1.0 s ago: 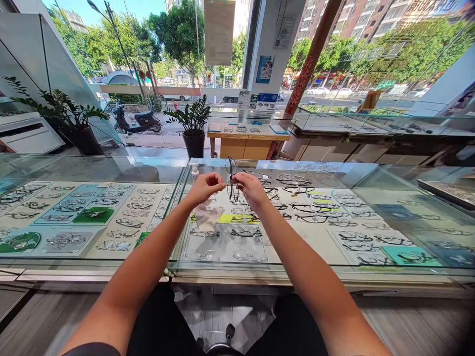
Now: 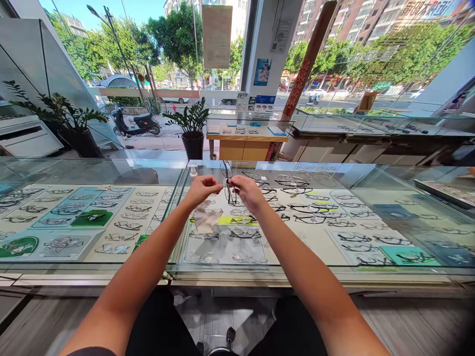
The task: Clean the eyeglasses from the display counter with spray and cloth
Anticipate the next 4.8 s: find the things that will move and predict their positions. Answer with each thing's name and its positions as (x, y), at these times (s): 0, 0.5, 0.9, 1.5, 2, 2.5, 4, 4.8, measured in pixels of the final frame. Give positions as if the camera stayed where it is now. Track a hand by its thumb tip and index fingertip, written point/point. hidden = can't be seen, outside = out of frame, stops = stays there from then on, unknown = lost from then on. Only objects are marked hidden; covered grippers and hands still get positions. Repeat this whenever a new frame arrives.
dark-framed eyeglasses: (229, 184) (227, 184) (227, 185) (226, 186) (226, 185) (230, 183) (241, 168) (240, 167)
left hand: (226, 188)/(217, 189) (225, 186)/(214, 186) (226, 188)/(215, 189) (226, 190)/(212, 187) (221, 186)/(207, 183) (203, 175)/(202, 179) (216, 174)/(212, 177) (198, 172)/(187, 164)
right hand: (230, 179)/(231, 183) (229, 180)/(230, 184) (229, 181)/(229, 185) (226, 184)/(227, 187) (228, 183)/(229, 186) (231, 179)/(233, 182) (245, 168)/(247, 168) (244, 169)/(246, 169)

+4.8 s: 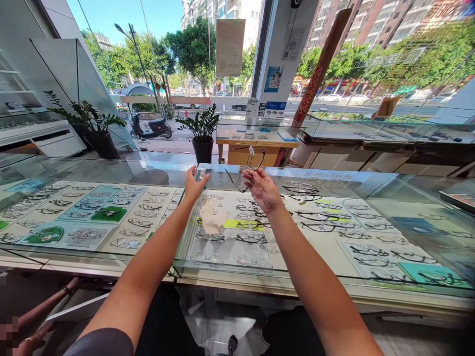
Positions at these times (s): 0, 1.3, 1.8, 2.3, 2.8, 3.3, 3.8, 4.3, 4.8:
dark-framed eyeglasses: (248, 171) (237, 184) (232, 188) (232, 188) (241, 181) (243, 179) (244, 179) (241, 181) (241, 182)
small spray bottle: (198, 175) (214, 179) (216, 179) (216, 179) (222, 183) (227, 186) (222, 184) (197, 177) (199, 178)
left hand: (207, 175)/(197, 167) (211, 164)/(217, 177) (222, 172)/(219, 181) (223, 174)/(219, 176) (232, 181)/(225, 183) (236, 187)/(229, 187) (228, 180)/(225, 184) (205, 172)/(201, 176) (208, 177)/(204, 180)
right hand: (252, 173)/(254, 174) (233, 184)/(235, 186) (228, 188)/(231, 190) (228, 188)/(230, 190) (237, 181)/(240, 184) stops

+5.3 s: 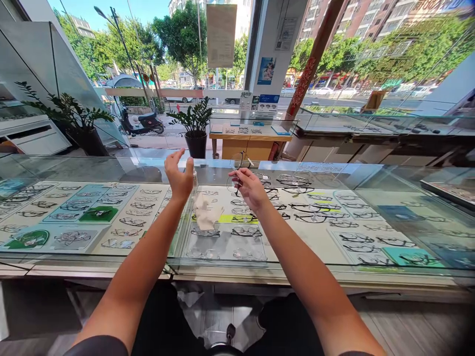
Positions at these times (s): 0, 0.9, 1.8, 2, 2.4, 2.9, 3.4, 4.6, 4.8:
beige cleaning cloth: (208, 212) (215, 197) (232, 196) (232, 192) (229, 186) (223, 190) (218, 178) (223, 185) (223, 184)
left hand: (190, 159)/(187, 152) (221, 194)/(214, 193) (234, 180)/(235, 187) (235, 180)/(238, 189) (239, 185)/(239, 182) (229, 174)/(235, 177) (209, 157)/(224, 164) (230, 190)/(225, 170) (226, 193)/(223, 166)
right hand: (236, 172)/(238, 173) (238, 170)/(240, 172) (236, 171)/(237, 173) (237, 170)/(238, 172) (237, 172)/(237, 175) (234, 174)/(234, 175) (246, 166)/(246, 170) stops

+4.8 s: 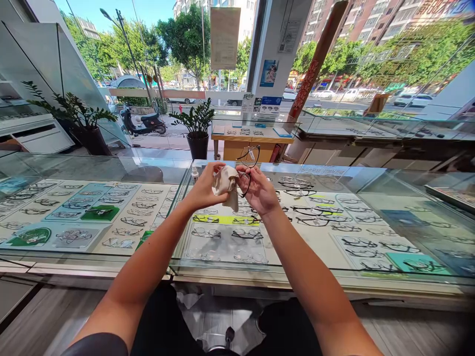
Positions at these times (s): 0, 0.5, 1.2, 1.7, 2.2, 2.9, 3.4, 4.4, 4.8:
dark-framed eyeglasses: (245, 173) (244, 173) (235, 178) (244, 173) (239, 179) (229, 185) stops
beige cleaning cloth: (226, 186) (222, 182) (221, 186) (216, 185) (216, 184) (215, 189) (216, 186) (219, 176) (219, 176)
left hand: (228, 194)/(225, 168) (210, 172)/(217, 164) (217, 167)/(216, 164) (223, 171)/(208, 163) (219, 167)/(206, 161) (216, 164)/(212, 168) (224, 175)/(213, 162) (223, 174)/(220, 178) (224, 175)/(222, 173)
right hand: (250, 168)/(249, 174) (246, 169)/(248, 174) (235, 179)/(235, 181) (245, 169)/(245, 174) (234, 175)/(234, 181) (223, 183)/(227, 190) stops

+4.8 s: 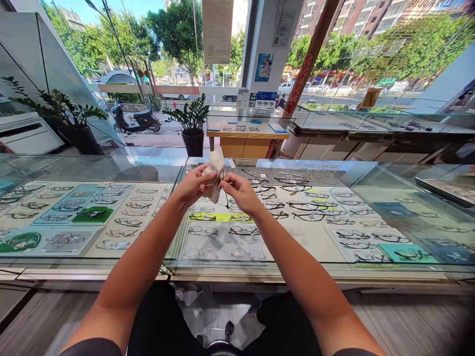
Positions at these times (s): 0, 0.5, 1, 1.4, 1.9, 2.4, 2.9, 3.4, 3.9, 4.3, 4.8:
dark-framed eyeglasses: (224, 182) (227, 182) (230, 181) (227, 182) (226, 183) (225, 181) (224, 185) (226, 179) (224, 179) (223, 180) (236, 171)
beige cleaning cloth: (215, 174) (218, 171) (205, 174) (216, 184) (220, 185) (223, 177) (215, 183) (223, 181) (222, 174) (220, 175) (206, 189)
left hand: (219, 173)/(217, 170) (222, 175)/(213, 162) (212, 165)/(203, 166) (211, 161)/(214, 173) (224, 174)/(222, 179) (224, 176)/(223, 173) (224, 176)/(215, 175) (227, 178)/(222, 171) (224, 178)/(221, 167) (214, 162)/(216, 166) (218, 176)/(207, 168)
right hand: (220, 182)/(223, 188) (222, 179)/(223, 186) (223, 176)/(224, 184) (221, 178)/(223, 185) (220, 181)/(223, 187) (221, 182)/(220, 184) (220, 188)/(218, 189) (226, 180)/(221, 182) (223, 181)/(220, 184) (222, 180)/(221, 186) (238, 169)/(237, 175)

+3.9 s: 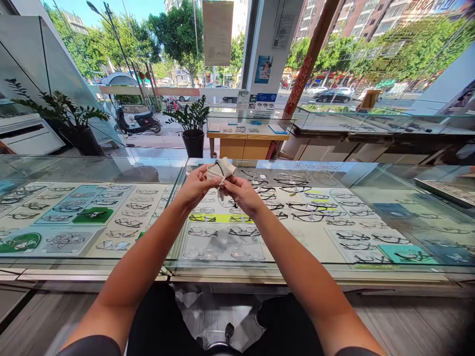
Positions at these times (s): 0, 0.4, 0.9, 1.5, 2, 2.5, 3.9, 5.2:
dark-framed eyeglasses: (224, 180) (222, 181) (236, 172) (232, 175) (238, 134) (236, 117) (234, 106) (236, 103)
beige cleaning cloth: (222, 175) (220, 176) (206, 190) (202, 187) (207, 131) (183, 125) (187, 118) (186, 119)
left hand: (224, 179)/(221, 168) (213, 163)/(216, 167) (218, 177)/(207, 169) (208, 179)/(208, 172) (241, 154)/(226, 111) (231, 132)/(192, 101) (224, 117)/(199, 86) (223, 115)/(199, 87)
right hand: (223, 182)/(219, 185) (221, 181)/(221, 187) (238, 170)/(237, 176) (235, 173)/(235, 181) (242, 130)/(246, 149) (254, 130)/(259, 100) (251, 123)/(268, 97) (256, 119)/(266, 94)

